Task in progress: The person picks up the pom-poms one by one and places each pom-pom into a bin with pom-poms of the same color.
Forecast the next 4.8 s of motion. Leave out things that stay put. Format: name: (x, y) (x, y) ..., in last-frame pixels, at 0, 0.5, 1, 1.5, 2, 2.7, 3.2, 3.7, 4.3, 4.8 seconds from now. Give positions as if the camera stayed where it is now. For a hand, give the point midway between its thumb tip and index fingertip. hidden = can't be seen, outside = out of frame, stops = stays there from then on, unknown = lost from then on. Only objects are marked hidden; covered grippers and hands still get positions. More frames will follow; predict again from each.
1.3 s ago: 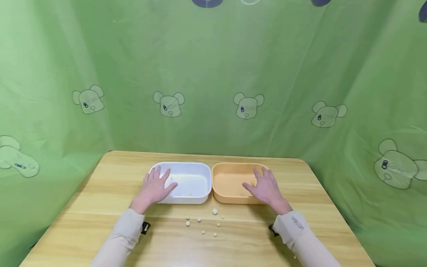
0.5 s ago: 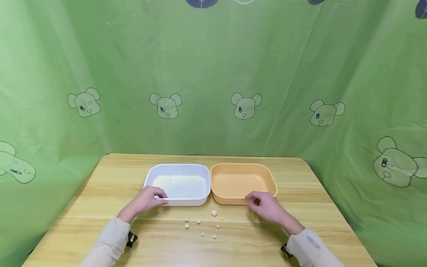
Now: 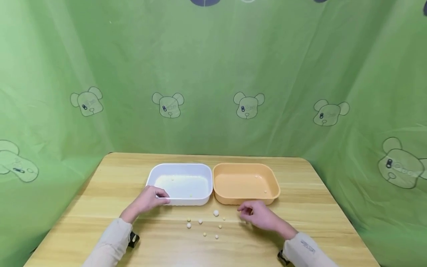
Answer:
small yellow pom-pom: (224, 219) (224, 219) (224, 219) (225, 219) (226, 219) (225, 217) (224, 213) (221, 209) (215, 198) (212, 192)
right hand: (248, 212) (238, 218) (234, 218) (234, 219) (236, 219) (235, 217) (233, 213) (231, 208) (224, 197) (222, 191)

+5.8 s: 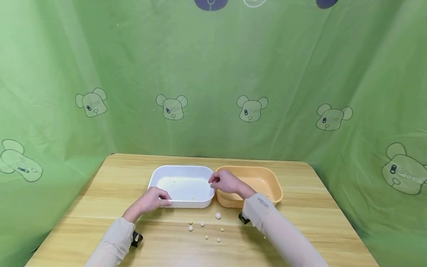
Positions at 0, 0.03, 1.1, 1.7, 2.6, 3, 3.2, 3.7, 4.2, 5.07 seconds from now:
small yellow pom-pom: (211, 184) (211, 184) (209, 180) (197, 189) stops
right hand: (221, 184) (221, 183) (220, 180) (217, 178) (221, 180) (225, 190) (227, 197) (234, 215) (236, 227) (232, 229)

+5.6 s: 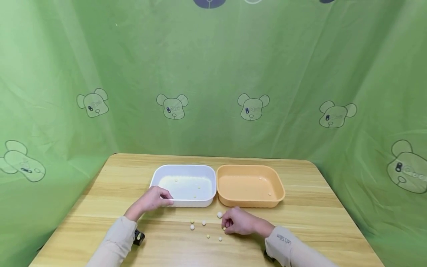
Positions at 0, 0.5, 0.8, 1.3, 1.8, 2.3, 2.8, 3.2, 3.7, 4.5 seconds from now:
small yellow pom-pom: (224, 228) (225, 229) (226, 228) (228, 228) (229, 225) (231, 221) (229, 218) (228, 215) (226, 209) (224, 205)
right hand: (234, 229) (235, 229) (236, 229) (237, 229) (239, 226) (240, 221) (239, 218) (237, 215) (236, 210) (234, 206)

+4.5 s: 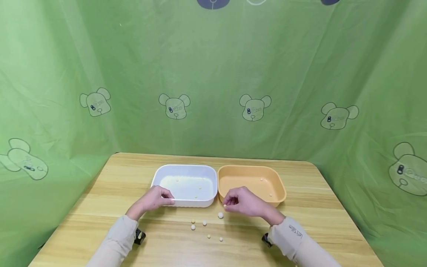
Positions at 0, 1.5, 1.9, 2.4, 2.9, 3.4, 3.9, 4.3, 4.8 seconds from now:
small yellow pom-pom: (225, 205) (220, 196) (214, 190) (208, 183) (205, 181) stops
right hand: (235, 207) (230, 197) (224, 190) (219, 183) (217, 179) (220, 189) (221, 216) (219, 234) (219, 237)

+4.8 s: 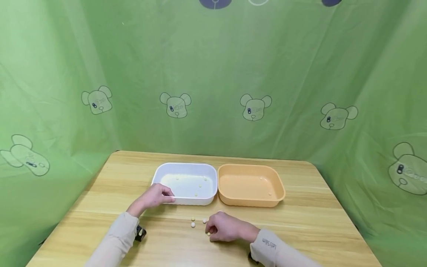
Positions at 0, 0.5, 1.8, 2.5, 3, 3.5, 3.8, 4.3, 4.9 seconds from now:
small yellow pom-pom: (208, 234) (209, 234) (211, 230) (212, 226) (211, 219) (210, 213) (209, 208) (205, 201) (203, 196)
right hand: (219, 235) (218, 234) (221, 230) (222, 226) (221, 220) (219, 211) (219, 208) (216, 201) (214, 196)

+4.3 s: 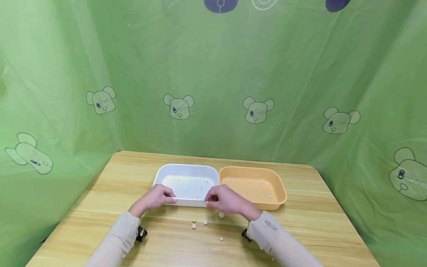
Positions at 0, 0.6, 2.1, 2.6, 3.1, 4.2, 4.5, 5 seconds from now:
small yellow pom-pom: (207, 202) (205, 198) (196, 183) (189, 185) (181, 188) stops
right hand: (217, 202) (215, 198) (206, 184) (208, 194) (205, 216) (205, 222) (204, 220) (207, 215)

